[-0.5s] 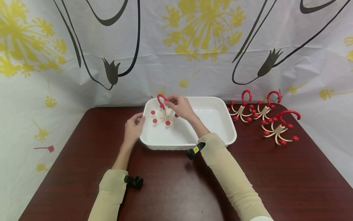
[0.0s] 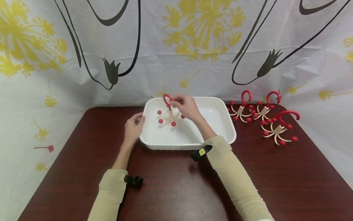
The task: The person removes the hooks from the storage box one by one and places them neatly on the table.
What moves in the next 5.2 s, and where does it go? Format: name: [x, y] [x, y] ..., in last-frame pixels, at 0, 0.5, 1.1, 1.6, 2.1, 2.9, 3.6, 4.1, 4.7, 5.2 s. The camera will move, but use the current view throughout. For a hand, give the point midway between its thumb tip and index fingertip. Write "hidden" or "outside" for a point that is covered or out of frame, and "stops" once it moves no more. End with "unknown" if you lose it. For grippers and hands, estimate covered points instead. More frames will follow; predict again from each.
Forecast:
red and cream multi-prong hook: [170, 113] [178, 108] [196, 105] [208, 103] [221, 104] [243, 110] [252, 117] [251, 122] [249, 126] [248, 127]
right hand: [174, 102] [184, 97] [203, 94] [217, 90] [233, 91] [257, 97] [266, 107] [265, 112] [264, 116] [264, 120]

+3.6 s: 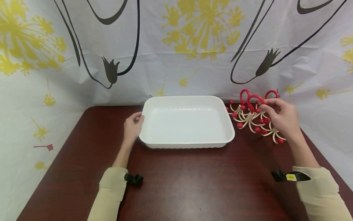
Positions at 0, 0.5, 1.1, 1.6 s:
red and cream multi-prong hook: [250, 116] [250, 121] [247, 125] [247, 126]
right hand: [264, 106] [264, 111] [262, 115] [262, 119]

